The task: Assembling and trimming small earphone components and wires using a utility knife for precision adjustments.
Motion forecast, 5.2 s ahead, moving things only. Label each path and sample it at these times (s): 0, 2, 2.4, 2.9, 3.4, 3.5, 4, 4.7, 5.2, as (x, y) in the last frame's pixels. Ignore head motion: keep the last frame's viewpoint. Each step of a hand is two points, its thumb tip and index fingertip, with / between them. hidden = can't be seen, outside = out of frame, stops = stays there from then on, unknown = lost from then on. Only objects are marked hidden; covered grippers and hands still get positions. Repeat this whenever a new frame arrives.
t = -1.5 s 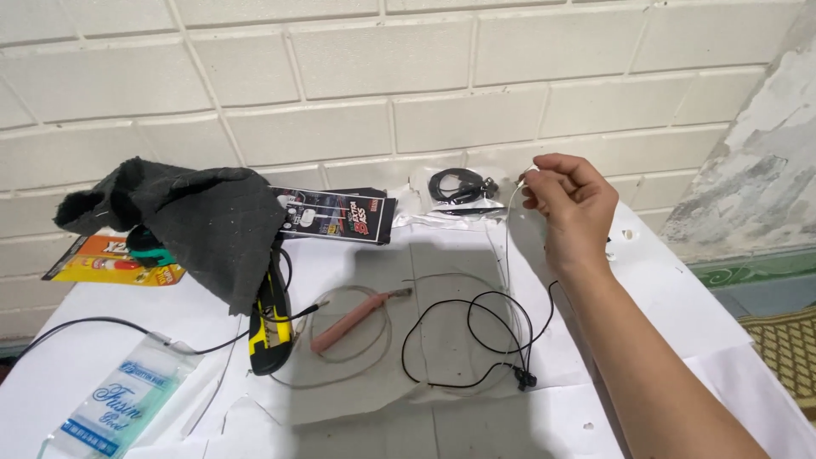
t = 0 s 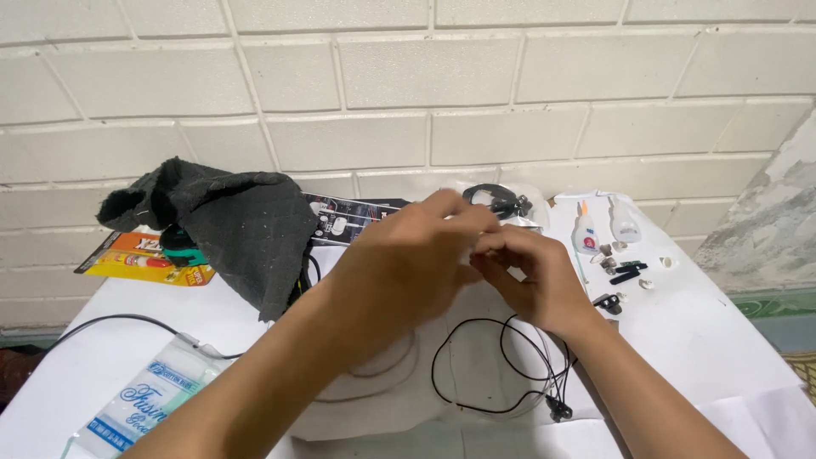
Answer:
yellow and black utility knife: (300, 329) (300, 329) (300, 329) (300, 327) (293, 310) (304, 307) (324, 259) (410, 248) (435, 249)
thin white wire: (542, 331) (541, 291) (541, 288) (537, 286) (543, 336) (540, 352) (539, 344) (533, 302) (534, 308)
black earphone box: (347, 219) (347, 219) (347, 219) (347, 219) (372, 237) (371, 237) (389, 222) (385, 205) (385, 205)
dark grey cloth: (229, 224) (229, 224) (192, 199) (189, 202) (177, 198) (178, 201) (228, 221) stops
long black cable with plug: (172, 331) (172, 331) (172, 331) (172, 331) (244, 335) (249, 333) (135, 325) (213, 330) (227, 330)
left hand: (467, 267)/(483, 245) (493, 414)/(480, 413) (298, 259)/(266, 236) (323, 288)/(282, 267) (337, 238)/(284, 216) (340, 228)/(291, 212) (381, 247)/(408, 215) (468, 239)/(464, 238) (505, 242)/(503, 230)
right hand: (482, 263)/(473, 259) (520, 224)/(518, 229) (521, 223)/(514, 225) (514, 227)/(506, 230) (477, 296)/(468, 302) (461, 320)/(453, 331) (455, 283)/(450, 296) (509, 228)/(495, 231) (512, 241)/(501, 244)

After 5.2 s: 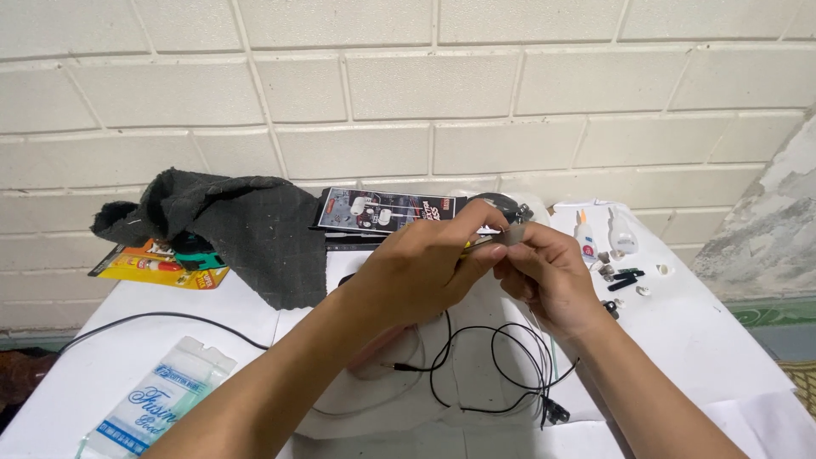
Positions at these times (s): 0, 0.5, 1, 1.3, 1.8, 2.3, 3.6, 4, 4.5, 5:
yellow and black utility knife: (433, 252) (423, 253) (431, 253) (439, 255) (451, 262) (450, 263) (467, 256) (455, 245) stops
thin white wire: (530, 312) (530, 312) (530, 310) (532, 317) (535, 342) (535, 343) (531, 319) (531, 307) (531, 294) (530, 306)
left hand: (500, 247)/(499, 236) (508, 246)/(486, 236) (508, 249)/(500, 239) (515, 260)/(511, 258) (527, 276)/(531, 292) (533, 279)/(541, 287) (520, 255)/(486, 255) (486, 241)/(492, 231) (513, 242)/(466, 248) (517, 240)/(460, 249)
right hand: (509, 248)/(498, 250) (513, 245)/(498, 245) (520, 258)/(508, 260) (528, 269)/(523, 272) (545, 274)/(539, 282) (535, 277)/(529, 278) (526, 270)/(535, 282) (526, 255)/(498, 256) (531, 263)/(526, 276) (514, 264)/(506, 256)

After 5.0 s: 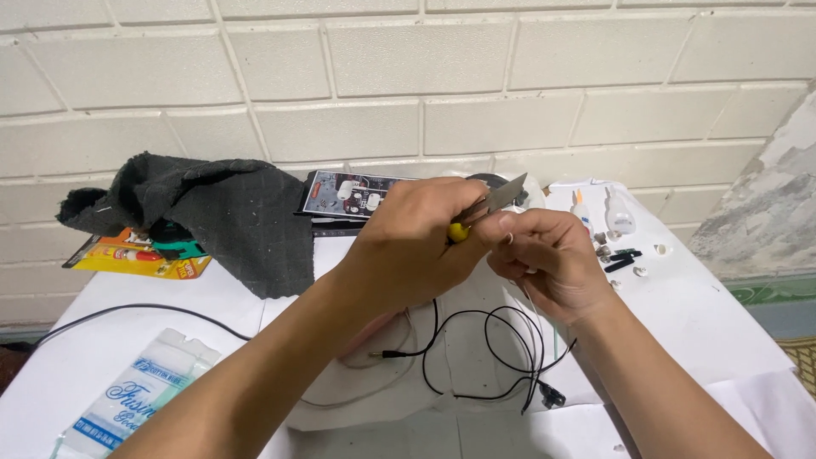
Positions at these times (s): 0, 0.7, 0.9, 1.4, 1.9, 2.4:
yellow and black utility knife: (453, 227) (446, 222) (448, 228) (442, 234) (417, 227) (410, 199)
left hand: (512, 221)/(451, 233) (507, 207)/(468, 241) (514, 227)/(514, 213) (487, 223)/(485, 226) (446, 206)/(439, 219) (445, 189)/(414, 216)
right hand: (509, 248)/(500, 240) (514, 243)/(524, 258) (521, 235)/(501, 237) (514, 237)/(515, 245) (498, 244)/(495, 239) (514, 240)/(512, 238)

